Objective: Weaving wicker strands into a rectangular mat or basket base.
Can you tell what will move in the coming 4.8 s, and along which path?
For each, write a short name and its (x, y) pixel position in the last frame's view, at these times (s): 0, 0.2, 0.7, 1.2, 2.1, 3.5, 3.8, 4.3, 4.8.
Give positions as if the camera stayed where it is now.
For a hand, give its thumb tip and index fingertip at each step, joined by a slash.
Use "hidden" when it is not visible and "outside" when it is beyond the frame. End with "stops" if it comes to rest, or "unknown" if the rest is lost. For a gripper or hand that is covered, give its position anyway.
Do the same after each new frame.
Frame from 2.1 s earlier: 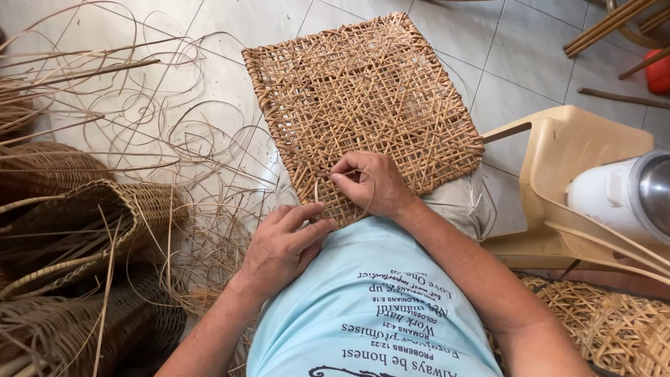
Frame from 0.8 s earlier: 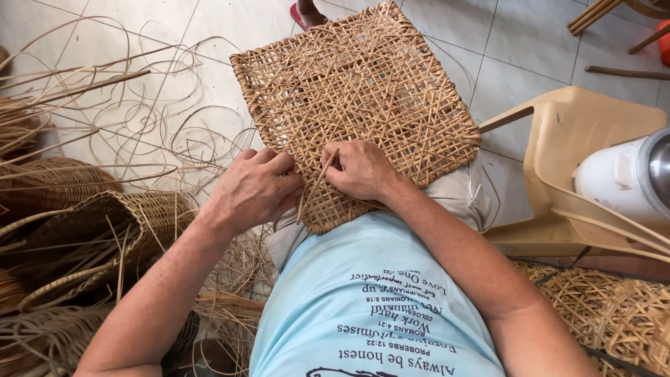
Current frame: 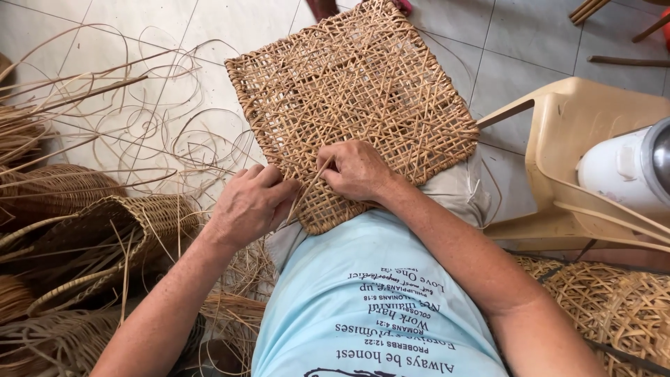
long thin wicker strand: (316, 176) (317, 175) (318, 174) (331, 184) (325, 182) (313, 184) (312, 173) (313, 173) (321, 180)
left hand: (290, 197)/(290, 192) (296, 193)/(290, 185) (280, 180)/(267, 183) (297, 198)/(287, 188) (301, 201)/(302, 193) (310, 219)/(310, 200) (304, 195)/(291, 187) (306, 198)/(293, 191) (286, 207)/(293, 173)

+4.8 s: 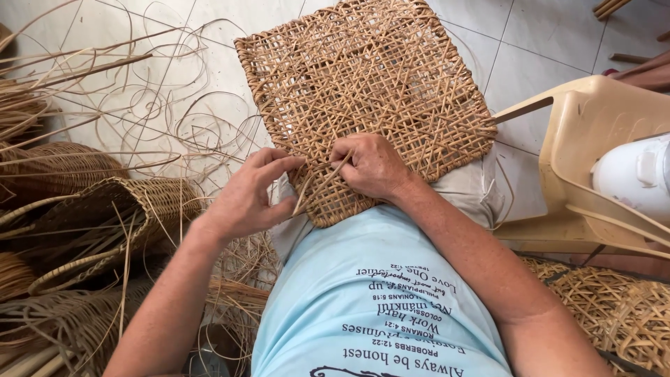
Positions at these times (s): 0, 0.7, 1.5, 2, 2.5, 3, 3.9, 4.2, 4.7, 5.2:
long thin wicker strand: (333, 174) (331, 171) (328, 169) (318, 169) (318, 165) (314, 180) (324, 170) (315, 166) (331, 166) (275, 159)
left hand: (295, 200)/(304, 164) (303, 173)/(291, 181) (302, 172)/(296, 170) (262, 169)/(253, 168) (297, 183)/(291, 166) (277, 158)/(282, 165) (188, 148)/(181, 135) (316, 198)/(312, 177) (322, 178)/(324, 168) (271, 175)/(267, 151)
right hand: (333, 161)/(336, 167) (336, 158)/(339, 166) (331, 165)/(332, 163) (328, 168)/(325, 159) (322, 156)/(318, 149) (324, 167)/(321, 169) (318, 176)/(315, 172) (322, 165)/(321, 159) (323, 180)/(318, 162) (327, 170)/(316, 155)

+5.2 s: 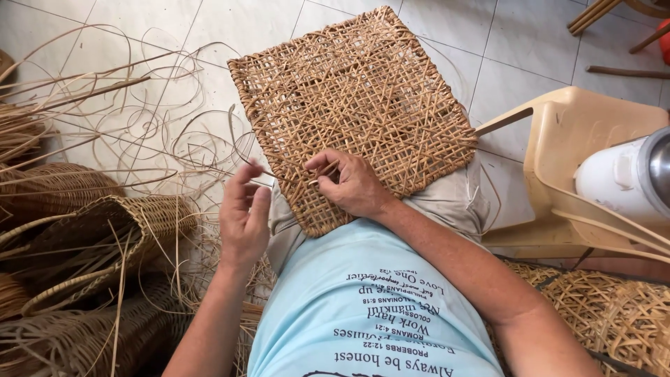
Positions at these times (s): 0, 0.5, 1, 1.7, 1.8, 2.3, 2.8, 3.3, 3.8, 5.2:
long thin wicker strand: (267, 173) (241, 156) (184, 140) (140, 133) (137, 129) (147, 113) (229, 144) (231, 209) (235, 198) (322, 175)
left hand: (264, 188)/(259, 165) (238, 161)/(258, 164) (163, 127)/(185, 131) (97, 100)/(107, 111) (103, 102)/(114, 114) (92, 78)/(116, 89) (271, 176)/(265, 160) (287, 190)/(284, 192) (286, 186)/(281, 187) (289, 152)/(294, 152)
right hand: (317, 182)/(307, 169) (328, 182)/(313, 167) (321, 184)/(312, 180) (312, 188)/(305, 184) (310, 188)/(305, 186) (311, 191)/(305, 187) (312, 195)/(306, 187) (309, 195)/(302, 183) (308, 190)/(304, 184) (314, 193)/(319, 191)

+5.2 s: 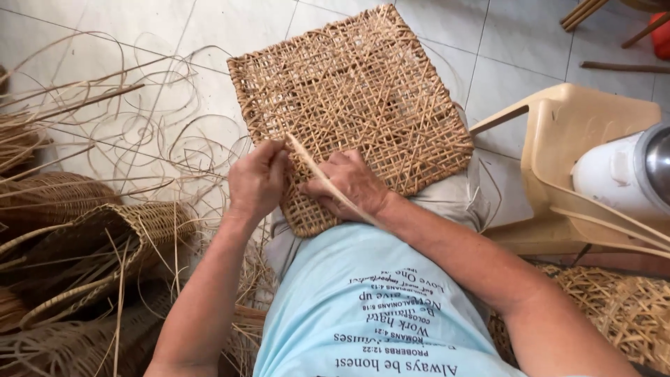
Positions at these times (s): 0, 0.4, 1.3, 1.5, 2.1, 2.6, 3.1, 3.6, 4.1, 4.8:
long thin wicker strand: (319, 176) (211, 172) (172, 175) (171, 181) (165, 180) (170, 156) (168, 166) (178, 137) (179, 172) (189, 182)
left hand: (286, 154)/(291, 153) (257, 174)/(260, 168) (246, 169)/(250, 179) (259, 170)/(263, 177) (239, 161)/(245, 168) (245, 148)/(248, 155) (245, 157)/(250, 163) (266, 164)/(260, 166) (254, 160)/(254, 165) (254, 165)/(255, 167)
right hand: (312, 194)/(318, 193) (309, 193)/(311, 188) (311, 191)/(310, 184) (316, 179)/(315, 173) (324, 168)/(320, 164) (314, 189)/(313, 177) (314, 189)/(304, 171) (315, 189)/(302, 177) (317, 192)/(287, 181) (319, 192)/(289, 181)

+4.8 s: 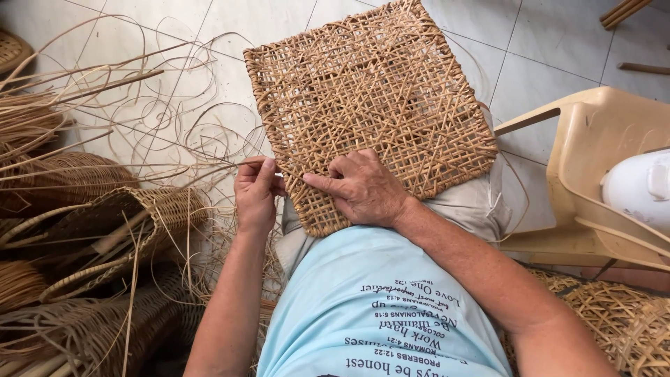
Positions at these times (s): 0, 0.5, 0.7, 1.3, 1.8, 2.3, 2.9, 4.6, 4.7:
square woven wicker panel: (368, 111) (368, 111) (367, 111) (368, 112) (371, 112) (372, 112) (371, 112) (446, 50) (526, 102)
long thin wicker strand: (204, 174) (199, 177) (196, 178) (202, 179) (194, 170) (225, 144) hidden (303, 45) (303, 45)
left hand: (268, 159)/(269, 161) (267, 161)/(269, 162) (267, 162)/(269, 162) (268, 160)/(268, 162) (272, 159)/(272, 161) (274, 160)/(269, 161) (276, 156)/(283, 165) (352, 232)/(341, 191) (365, 256)/(360, 218)
right hand: (334, 191)/(303, 178) (332, 189)/(304, 177) (330, 190)/(303, 177) (330, 189)/(304, 175) (331, 190)/(305, 177) (331, 188)/(305, 177) (330, 188)/(304, 175) (495, 83)/(461, 84) (422, 116)/(449, 132)

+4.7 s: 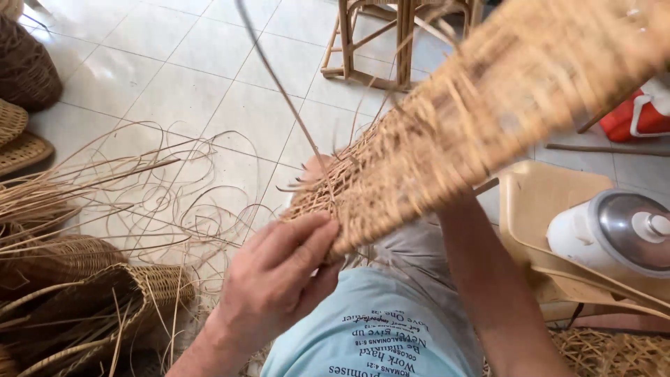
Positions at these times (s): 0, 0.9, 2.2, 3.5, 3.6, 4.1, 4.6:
square woven wicker panel: (471, 126) (380, 169) (374, 160) stops
long thin wicker strand: (281, 89) hidden (428, 255) (438, 175) (425, 158) (384, 164) (359, 166)
left hand: (342, 261)/(334, 227) (352, 255)/(359, 235) (335, 240)/(342, 228) (334, 245)/(338, 221) (335, 244)/(339, 221) (342, 241)/(339, 237) (343, 240)/(346, 234)
right hand: (393, 142)/(419, 155) (438, 172)/(436, 161) (352, 234)/(363, 239) (354, 224)/(373, 230) (355, 217)/(369, 226) (345, 203)/(352, 215) (345, 184)/(356, 201)

